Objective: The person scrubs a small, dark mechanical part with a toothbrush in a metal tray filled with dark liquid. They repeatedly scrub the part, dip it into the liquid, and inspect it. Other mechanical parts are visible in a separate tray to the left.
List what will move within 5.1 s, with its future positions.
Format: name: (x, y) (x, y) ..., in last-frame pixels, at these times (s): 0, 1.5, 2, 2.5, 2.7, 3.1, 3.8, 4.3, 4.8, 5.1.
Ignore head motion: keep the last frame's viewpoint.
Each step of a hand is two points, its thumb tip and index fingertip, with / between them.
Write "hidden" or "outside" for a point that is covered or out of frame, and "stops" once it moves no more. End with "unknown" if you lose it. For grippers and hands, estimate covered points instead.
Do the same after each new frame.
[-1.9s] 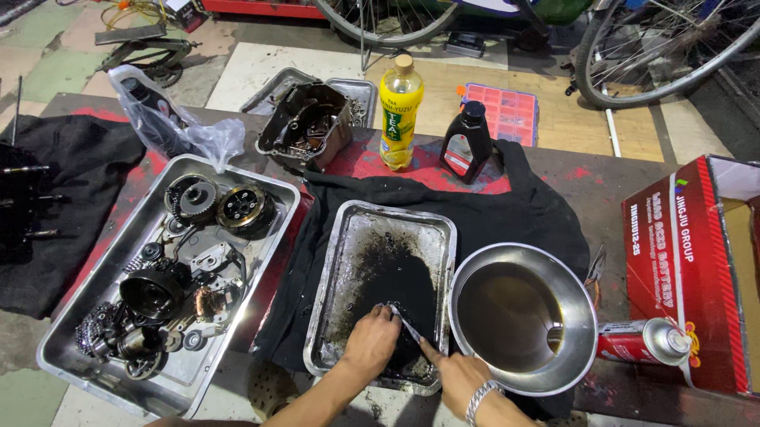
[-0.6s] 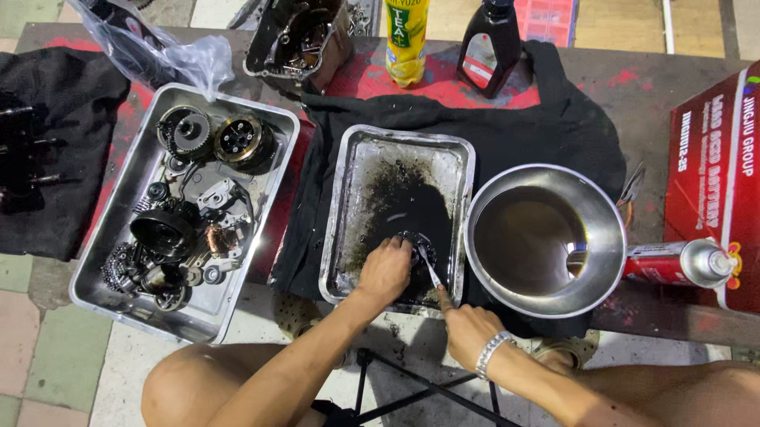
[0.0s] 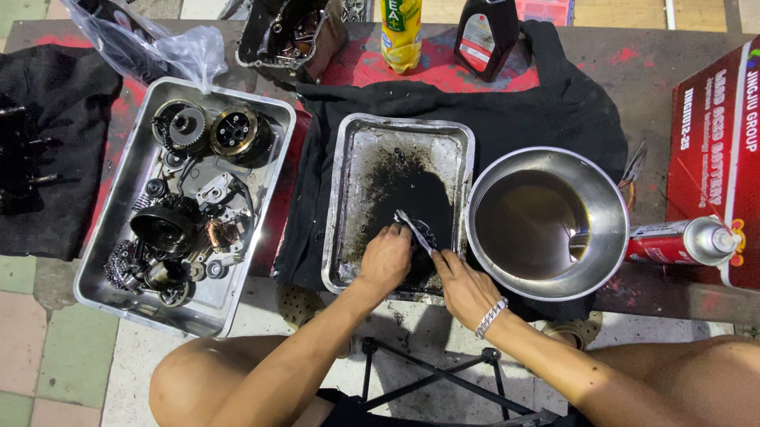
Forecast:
white toothbrush: (425, 243) (419, 257) (420, 248) (421, 255) (417, 255) (414, 261) (412, 264) (415, 252) stops
small dark round mechanical part: (411, 238) (390, 235) (392, 226) stops
left hand: (408, 247)/(404, 236) (388, 251)/(388, 240) (391, 238)/(392, 230) (392, 246)/(393, 247) (392, 251)/(391, 251) (388, 246)/(388, 248) (389, 245)/(388, 247) (389, 246)/(390, 246) (390, 246)/(391, 246) (389, 243)/(391, 240)
right hand: (449, 280)/(436, 250) (439, 295)/(427, 252) (446, 290)/(430, 242) (446, 302)/(429, 255) (447, 308)/(430, 261) (436, 312)/(425, 261) (427, 314)/(422, 263) (433, 297)/(423, 264) (429, 309)/(423, 265) (431, 304)/(425, 259)

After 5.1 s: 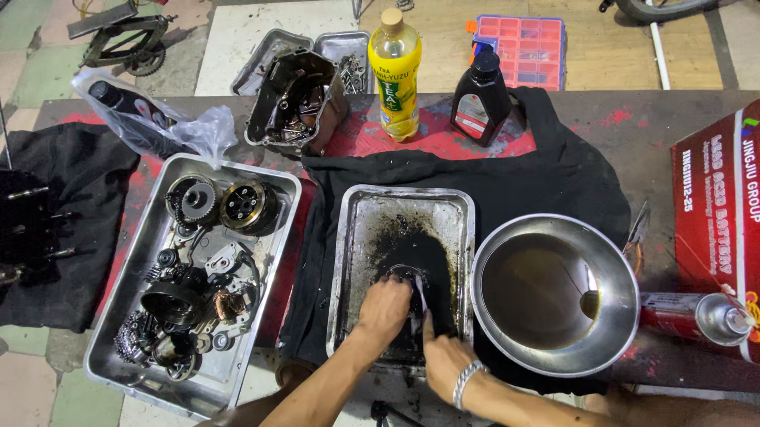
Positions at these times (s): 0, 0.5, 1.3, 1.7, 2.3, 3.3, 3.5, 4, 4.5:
white toothbrush: (425, 308) (423, 312) (425, 305) (425, 312) (422, 306) (423, 310) (423, 317) (423, 303) (428, 327)
right hand: (442, 364)/(435, 315) (441, 365)/(432, 316) (450, 360)/(437, 324) (455, 363)/(433, 316) (453, 360)/(433, 315) (455, 361)/(431, 315) (448, 374)/(432, 322) (450, 356)/(434, 309) (456, 384)/(438, 330)

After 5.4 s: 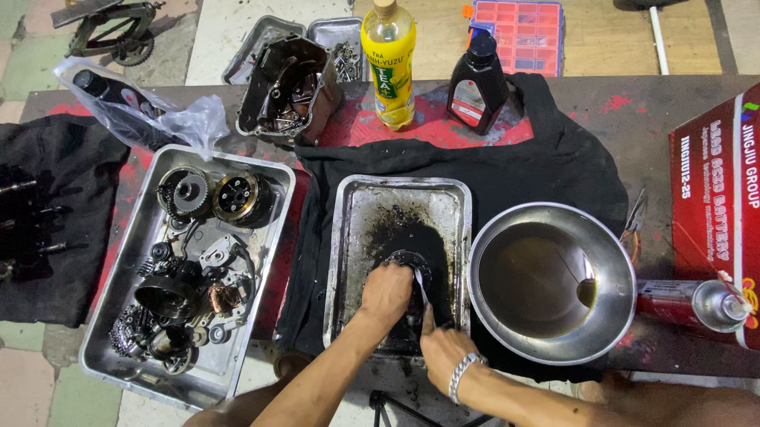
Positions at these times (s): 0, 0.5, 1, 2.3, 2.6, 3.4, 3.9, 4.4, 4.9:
white toothbrush: (425, 300) (429, 292) (433, 294) (440, 313) (440, 305) (441, 288) (433, 305) (426, 306) (427, 309)
small dark round mechanical part: (406, 270) (408, 269) (409, 269) (412, 279) (408, 283) (390, 270) (395, 274) (396, 277) (403, 278)
left hand: (400, 280)/(399, 284) (399, 278)/(399, 281) (396, 277)/(398, 273) (407, 283)/(405, 274) (405, 293)/(402, 279) (395, 273)/(396, 270) (385, 251)/(401, 256) (382, 257)/(396, 261) (383, 271)/(377, 270)
right hand: (449, 355)/(434, 312) (448, 348)/(435, 298) (437, 336)/(445, 283) (442, 328)/(440, 307) (447, 319)/(443, 306) (450, 323)/(448, 306) (442, 334)/(441, 300) (443, 339)/(436, 304) (438, 334)/(435, 307)

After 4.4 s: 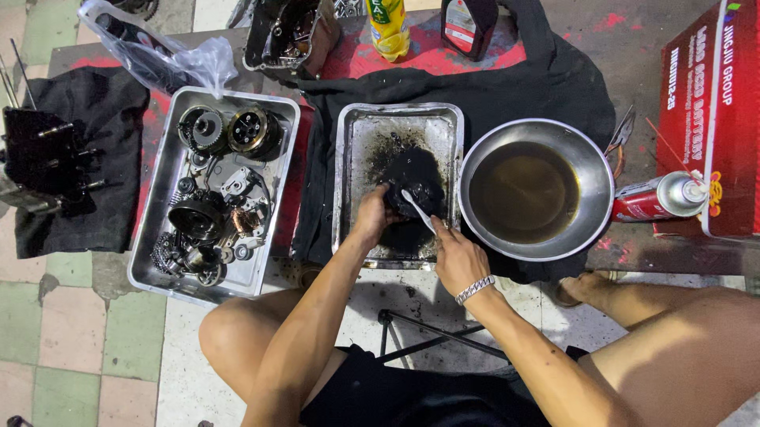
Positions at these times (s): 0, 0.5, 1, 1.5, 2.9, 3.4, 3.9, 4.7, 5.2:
white toothbrush: (425, 218) (427, 224) (393, 219) (381, 217) (393, 221) (392, 218) (405, 217) (429, 221) (431, 216)
left hand: (386, 184)/(399, 189) (387, 198)/(382, 199) (392, 219)/(386, 218) (380, 229)/(377, 222) (391, 253)/(391, 216) (391, 241)/(390, 214) (407, 235)/(402, 219) (407, 230)/(386, 206) (416, 227)/(389, 184)
right hand: (442, 247)/(434, 216) (438, 244)/(434, 222) (409, 231)/(416, 211) (408, 227)/(409, 170) (408, 223)/(414, 170) (410, 227)/(415, 172) (429, 244)/(420, 213) (440, 251)/(436, 217) (446, 251)/(436, 225)

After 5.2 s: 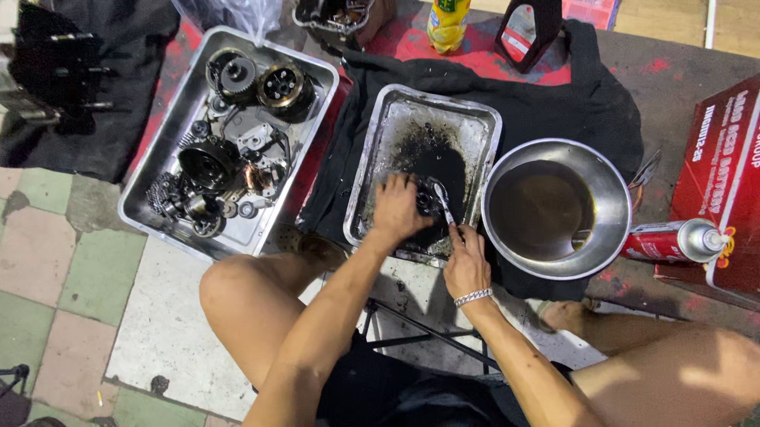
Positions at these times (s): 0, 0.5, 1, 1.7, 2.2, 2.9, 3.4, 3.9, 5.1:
white toothbrush: (449, 216) (440, 217) (439, 211) (440, 211) (424, 265) (437, 247) (434, 242) (442, 244) (442, 231)
small dark round mechanical part: (425, 197) (426, 195) (428, 192) (432, 190) (411, 249) (422, 234) (425, 223) stops
left hand: (430, 224)/(412, 175) (428, 220)/(413, 173) (427, 218)/(417, 174) (430, 217)/(414, 170) (412, 269)/(396, 231) (421, 259)/(409, 215) (425, 250)/(410, 205) stops
right hand: (457, 254)/(452, 226) (448, 254)/(444, 225) (449, 247)/(444, 221) (446, 250)/(445, 222) (430, 292)/(428, 270) (443, 273)/(442, 257) (440, 259)/(440, 245) (445, 259)/(446, 247) (446, 248)/(448, 236)

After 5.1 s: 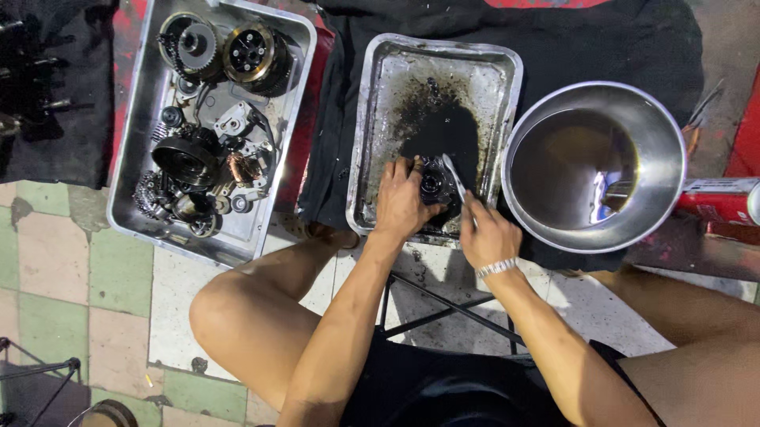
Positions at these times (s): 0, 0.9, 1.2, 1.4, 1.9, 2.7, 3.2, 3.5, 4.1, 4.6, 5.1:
white toothbrush: (461, 190) (465, 189) (466, 198) (471, 200) (463, 184) (456, 184) (446, 197) (453, 194) (454, 191) (474, 189) (467, 206)
right hand: (468, 210)/(469, 194) (471, 212)/(470, 194) (475, 220)/(475, 202) (479, 225)/(478, 204) (468, 211)/(467, 192) (460, 206)/(459, 190) (456, 213)/(452, 196) (460, 211)/(456, 195) (464, 208)/(461, 195) (480, 212)/(479, 193) (477, 226)/(472, 208)

